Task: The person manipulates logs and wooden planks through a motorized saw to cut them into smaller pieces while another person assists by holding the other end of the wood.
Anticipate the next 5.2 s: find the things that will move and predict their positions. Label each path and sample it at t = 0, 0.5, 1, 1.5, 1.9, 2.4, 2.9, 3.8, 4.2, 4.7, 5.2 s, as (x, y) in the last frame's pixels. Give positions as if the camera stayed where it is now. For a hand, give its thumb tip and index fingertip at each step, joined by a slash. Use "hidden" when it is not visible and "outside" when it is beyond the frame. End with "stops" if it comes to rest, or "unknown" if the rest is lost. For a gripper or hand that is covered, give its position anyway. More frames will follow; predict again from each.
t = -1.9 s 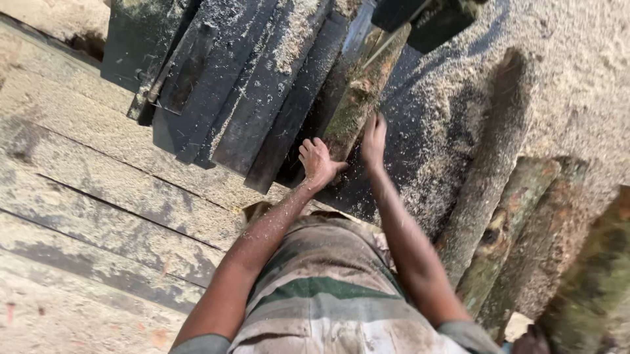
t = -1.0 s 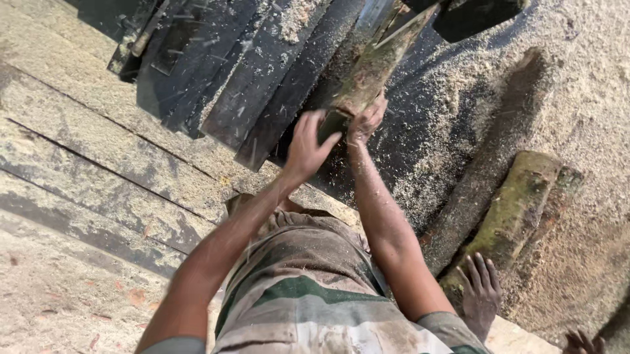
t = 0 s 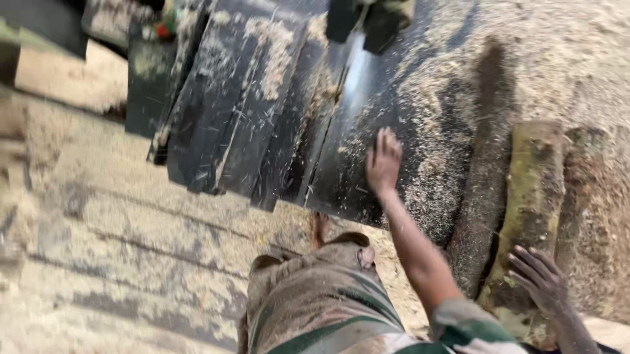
long slender brown log: (371, 57) (389, 53) (389, 53) (310, 259) (283, 296) (288, 269) (303, 227) (333, 134) (342, 122) (352, 113) (361, 88)
left hand: (257, 295)/(260, 299) (219, 288)/(214, 286) (215, 325)/(213, 318) outside outside outside outside/(253, 348) (321, 255)/(290, 226) (335, 191)/(304, 165) (277, 177)/(264, 168) (195, 203)/(183, 204)
right hand: (373, 145)/(385, 130) (367, 225)/(374, 214) (342, 266)/(365, 253) (255, 339)/(289, 312) outside outside/(285, 346) (263, 324)/(306, 299) (305, 192)/(340, 177) (330, 134)/(361, 126) (346, 145)/(355, 136) (371, 73)/(378, 72)

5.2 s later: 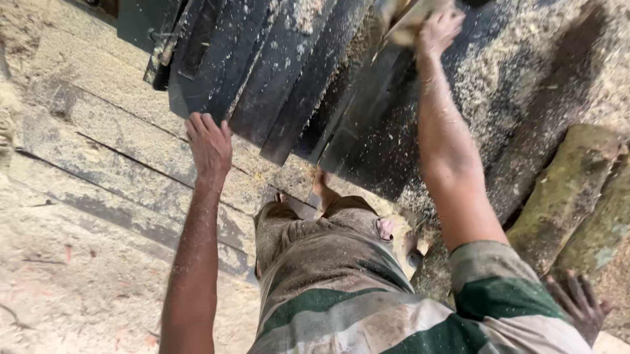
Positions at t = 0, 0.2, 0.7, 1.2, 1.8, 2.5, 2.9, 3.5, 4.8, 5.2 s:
long slender brown log: (413, 22) (411, 42) (406, 94) (401, 148) (308, 195) (293, 155) (353, 53) outside outside hidden
thin dark spacer strip: (248, 59) (254, 96) (319, 112) (332, 97) hidden hidden hidden hidden (328, 45) (317, 113)
left hand: (224, 123)/(210, 121) (243, 165)/(240, 166) (304, 196)/(268, 179) (273, 259)/(265, 239) (254, 291)/(251, 274) (252, 261)/(250, 244) (295, 199)/(274, 173) (361, 101)/(351, 41) (297, 132)/(299, 136) (249, 186)/(251, 185)
right hand: (450, 3)/(454, 3) (394, 83)/(398, 82) (321, 116)/(334, 96) (382, 161)/(427, 158) (279, 226)/(320, 212) (268, 182)/(309, 166) (300, 143)/(337, 141) (359, 47)/(392, 51) (605, 88)/(596, 90) (429, 256)/(443, 260)

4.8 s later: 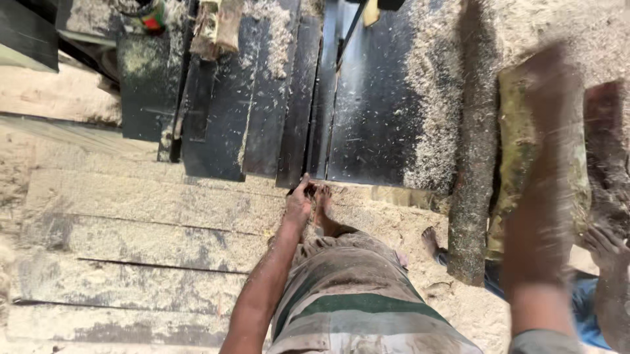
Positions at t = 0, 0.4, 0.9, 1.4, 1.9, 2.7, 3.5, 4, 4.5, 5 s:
short knotty yellow-green log: (517, 148) (517, 148) (517, 148) (494, 146) (486, 142) (384, 147) (353, 154) (348, 133) (360, 109) (355, 50)
thin dark spacer strip: (315, 98) (339, 143) (272, 122) (277, 125) stops
left hand: (305, 173)/(308, 176) (288, 227)/(289, 227) (232, 194)/(236, 197) (264, 230)/(278, 240) (416, 193)/(405, 204) (367, 203)/(361, 205) (352, 257)/(349, 245) (355, 235)/(340, 218) (360, 186)/(352, 165) (365, 125)/(333, 113)
right hand: (519, 62)/(515, 65) (454, 236)/(468, 235) (506, 233)/(509, 243) (487, 178)/(524, 187) (477, 200)/(507, 183) (399, 196)/(382, 194) (337, 239)/(359, 218) (336, 215)/(355, 189) (343, 164)/(359, 141) (346, 95)/(365, 77)

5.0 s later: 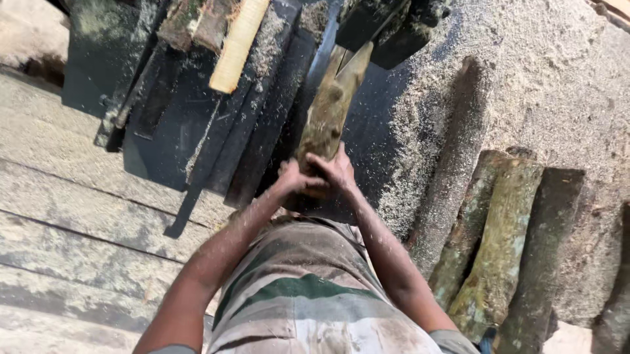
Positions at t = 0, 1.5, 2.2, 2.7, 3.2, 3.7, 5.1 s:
short knotty yellow-green log: (331, 113) (367, 46) (377, 75) (342, 199) (283, 246) (297, 177) (309, 114)
left hand: (323, 185)/(299, 160) (246, 223)/(246, 224) (260, 258)/(253, 248) (276, 296)/(262, 266) (261, 330)/(244, 284) (275, 270)/(255, 225) (275, 182)/(275, 146)
right hand: (309, 156)/(335, 140) (384, 31)/(391, 39) (369, 204)/(388, 203) (313, 231)/(355, 211) (267, 287)/(294, 265) (278, 227)/(308, 218) (309, 146)/(324, 143)

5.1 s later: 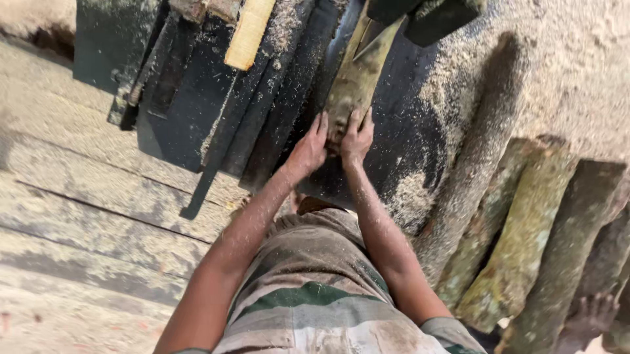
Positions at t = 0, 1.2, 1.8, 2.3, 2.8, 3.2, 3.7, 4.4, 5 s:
short knotty yellow-green log: (359, 74) (393, 74) (318, 195) (326, 129) (335, 122) (343, 75) hidden hidden hidden
long dark grey log: (472, 162) (472, 162) (472, 162) (472, 162) (472, 162) (472, 162) (472, 162) (441, 216) (413, 182)
left hand: (321, 150)/(321, 110) (257, 258)/(241, 244) (265, 281)/(270, 253) (278, 219)/(281, 195) (293, 209)/(294, 193) (313, 138)/(316, 125) (291, 185)/(291, 172) (283, 259)/(283, 248) (372, 308)/(360, 286)
right hand: (358, 110)/(372, 106) (412, 125)/(424, 118) (293, 199)/(338, 193) (308, 130)/(347, 127) (301, 183)/(334, 176) (324, 110)/(351, 100) (387, 199)/(423, 202) (417, 309)/(419, 305) (371, 299)/(406, 292)

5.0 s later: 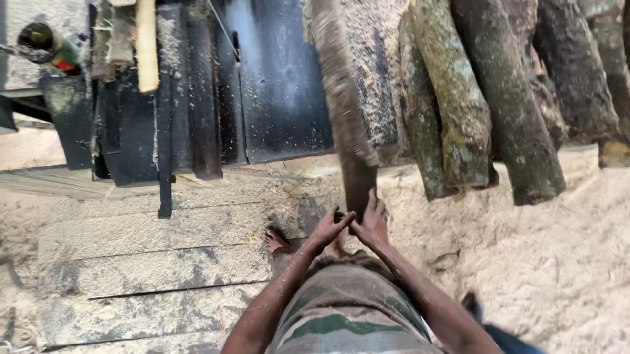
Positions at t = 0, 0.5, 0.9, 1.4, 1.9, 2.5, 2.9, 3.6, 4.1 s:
long dark grey log: (344, 103) (306, 135) (271, 211) (266, 240) (258, 168) (244, 65) (236, 32) (249, 31) (262, 9)
left hand: (350, 215)/(341, 209) (343, 231)/(333, 220) (322, 338)/(307, 312) (320, 352)/(316, 328) (315, 287)/(308, 269) (305, 180)/(289, 174) (301, 129)/(268, 131) (283, 108)/(265, 99) (287, 173)/(283, 172)
right hand: (349, 209)/(378, 188) (309, 200)/(338, 163) (289, 308)/(318, 257) (290, 326)/(317, 282) (282, 260)/(305, 217) (271, 150)/(294, 112) (258, 94)/(278, 62) (286, 72)/(295, 63) outside

